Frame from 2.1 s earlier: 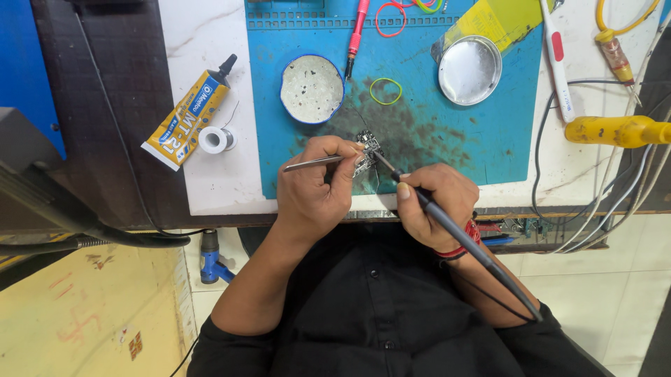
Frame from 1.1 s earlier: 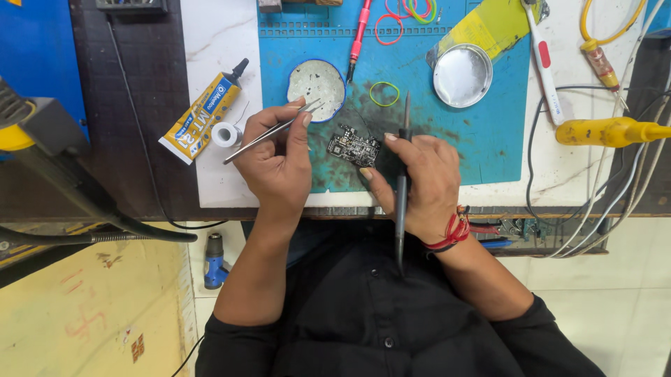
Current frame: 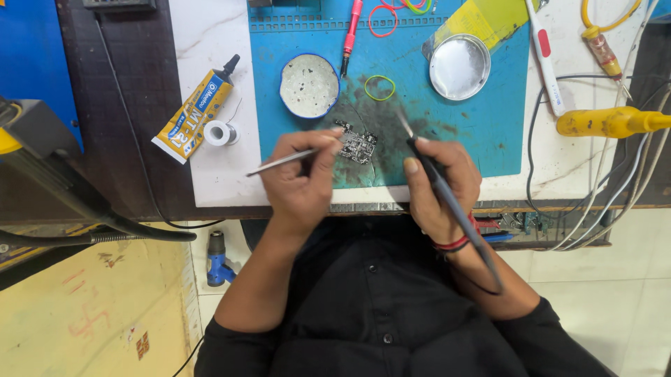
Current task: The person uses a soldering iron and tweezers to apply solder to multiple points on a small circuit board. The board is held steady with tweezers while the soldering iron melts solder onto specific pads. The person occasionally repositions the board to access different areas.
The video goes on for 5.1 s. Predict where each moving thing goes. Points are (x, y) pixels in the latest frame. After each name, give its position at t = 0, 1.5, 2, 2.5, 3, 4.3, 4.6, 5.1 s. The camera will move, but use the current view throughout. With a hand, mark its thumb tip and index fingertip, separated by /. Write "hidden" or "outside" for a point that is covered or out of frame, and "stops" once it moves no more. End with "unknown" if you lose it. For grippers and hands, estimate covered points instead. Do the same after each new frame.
grey and black soldering iron: (440, 188) hidden (430, 201) (430, 202) (429, 204) (430, 203) (432, 203) (438, 201)
metal tweezers: (294, 158) (321, 165) stops
left hand: (336, 147)/(325, 141) (349, 156)/(341, 154) (348, 154)/(340, 152) (349, 155)/(339, 153) stops

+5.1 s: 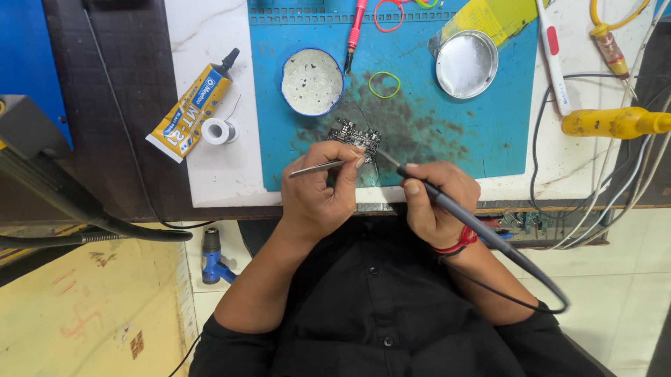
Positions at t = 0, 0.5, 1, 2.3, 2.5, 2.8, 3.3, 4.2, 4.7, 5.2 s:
grey and black soldering iron: (445, 202) (438, 208) (437, 207) (435, 207) (436, 207) (437, 209) (438, 208) (436, 207) (431, 204) (429, 206)
right hand: (406, 176)/(413, 169) (403, 177)/(410, 177) (402, 177)/(409, 177) (401, 177)/(408, 178) (402, 176)/(408, 177) (402, 178)/(409, 178) (403, 176)/(409, 177) (400, 176)/(405, 177) (397, 177)/(402, 176) (395, 179)/(400, 178)

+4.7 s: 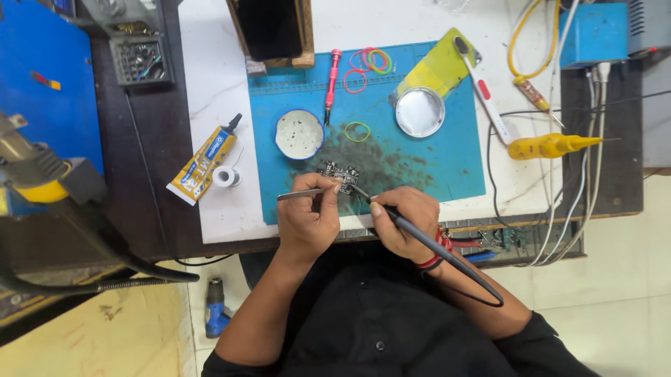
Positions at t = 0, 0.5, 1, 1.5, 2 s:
right hand: (375, 204)/(378, 202) (373, 206)/(376, 204) (379, 203)/(382, 202) (636, 148)/(602, 125) (379, 208)/(385, 204)

